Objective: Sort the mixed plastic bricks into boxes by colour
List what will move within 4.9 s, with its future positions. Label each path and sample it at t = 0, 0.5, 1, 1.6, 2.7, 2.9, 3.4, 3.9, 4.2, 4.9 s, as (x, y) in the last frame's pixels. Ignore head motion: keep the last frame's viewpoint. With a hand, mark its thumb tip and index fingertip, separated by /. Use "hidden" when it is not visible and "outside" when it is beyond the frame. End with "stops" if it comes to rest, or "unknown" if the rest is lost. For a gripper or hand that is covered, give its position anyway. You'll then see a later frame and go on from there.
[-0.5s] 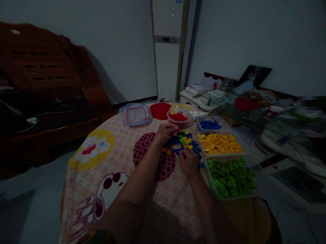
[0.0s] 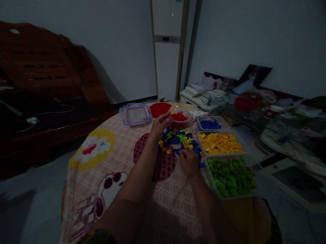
left hand: (171, 120)/(171, 115) (169, 137)/(170, 136) (182, 142)/(186, 139) (184, 138)/(184, 138) (181, 145)/(185, 143) (184, 143)/(185, 143) (196, 140)/(199, 133) (185, 143)/(190, 141) (186, 143)/(189, 141) (198, 140)/(200, 132)

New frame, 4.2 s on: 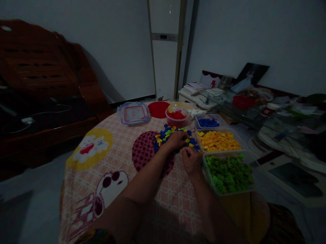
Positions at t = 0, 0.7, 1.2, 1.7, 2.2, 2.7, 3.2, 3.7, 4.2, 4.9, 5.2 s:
small yellow plastic brick: hidden hidden hidden hidden (195, 148) (197, 148) (197, 141) hidden hidden hidden hidden
left hand: (184, 142)/(188, 139) (196, 138)/(198, 130) (186, 146)/(190, 145) (187, 148)/(190, 149) (191, 151)/(192, 148) (196, 150)/(196, 148) (200, 144)/(198, 143) (199, 141)/(203, 135) (194, 142)/(202, 141) stops
right hand: (184, 149)/(181, 152) (185, 149)/(182, 151) (188, 148)/(184, 148) (189, 148)/(185, 144) (210, 150)/(206, 152) (207, 150)/(206, 154) (213, 149)/(211, 154) (214, 147)/(210, 145) (208, 149)/(204, 149) (212, 146)/(209, 142) (220, 145)/(217, 142)

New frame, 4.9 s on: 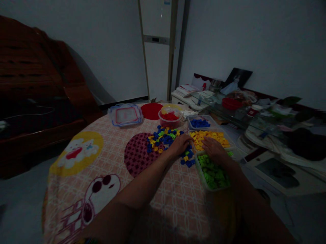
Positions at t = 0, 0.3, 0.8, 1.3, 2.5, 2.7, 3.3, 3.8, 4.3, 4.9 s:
left hand: (187, 144)/(195, 141) (187, 143)/(194, 141) (182, 148)/(182, 150) (185, 158)/(185, 157) (175, 148)/(178, 149) (174, 151)/(178, 150) (175, 151)/(178, 151) (180, 145)/(180, 144) (185, 140)/(187, 137) (178, 151)/(179, 151)
right hand: (203, 146)/(201, 142) (211, 144)/(208, 141) (215, 143)/(216, 148) stops

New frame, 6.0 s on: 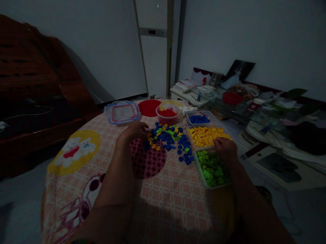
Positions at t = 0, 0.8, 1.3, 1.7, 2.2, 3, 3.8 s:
left hand: (148, 135)/(150, 128) (165, 135)/(166, 131) (155, 149)/(156, 146) (154, 152)/(157, 146) (168, 139)/(168, 137) (170, 136)/(171, 132) (170, 126)/(172, 123)
right hand: (214, 140)/(215, 146) (214, 140)/(215, 145) (222, 134)/(220, 137) (217, 138)/(215, 143) (215, 139)/(215, 145) stops

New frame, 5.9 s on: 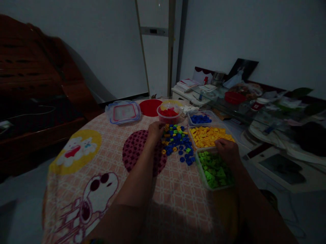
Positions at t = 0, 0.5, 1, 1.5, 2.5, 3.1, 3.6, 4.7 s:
left hand: (164, 128)/(166, 124) (165, 132)/(167, 129) (176, 130)/(176, 127) (192, 137)/(195, 133) (164, 130)/(161, 122) (163, 130)/(160, 126) (163, 128)/(164, 126) (195, 138)/(199, 132)

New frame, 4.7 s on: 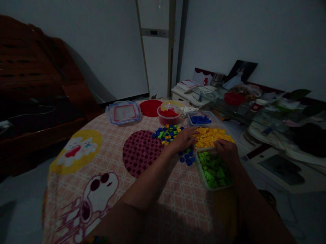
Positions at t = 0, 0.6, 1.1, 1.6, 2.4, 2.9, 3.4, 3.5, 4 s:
left hand: (194, 138)/(198, 132) (168, 131)/(170, 127) (170, 126)/(172, 124) (192, 138)/(197, 130) (176, 135)/(179, 131) (175, 131)/(179, 129) (175, 131)/(178, 130) (175, 132)/(178, 131) (177, 132)/(180, 130)

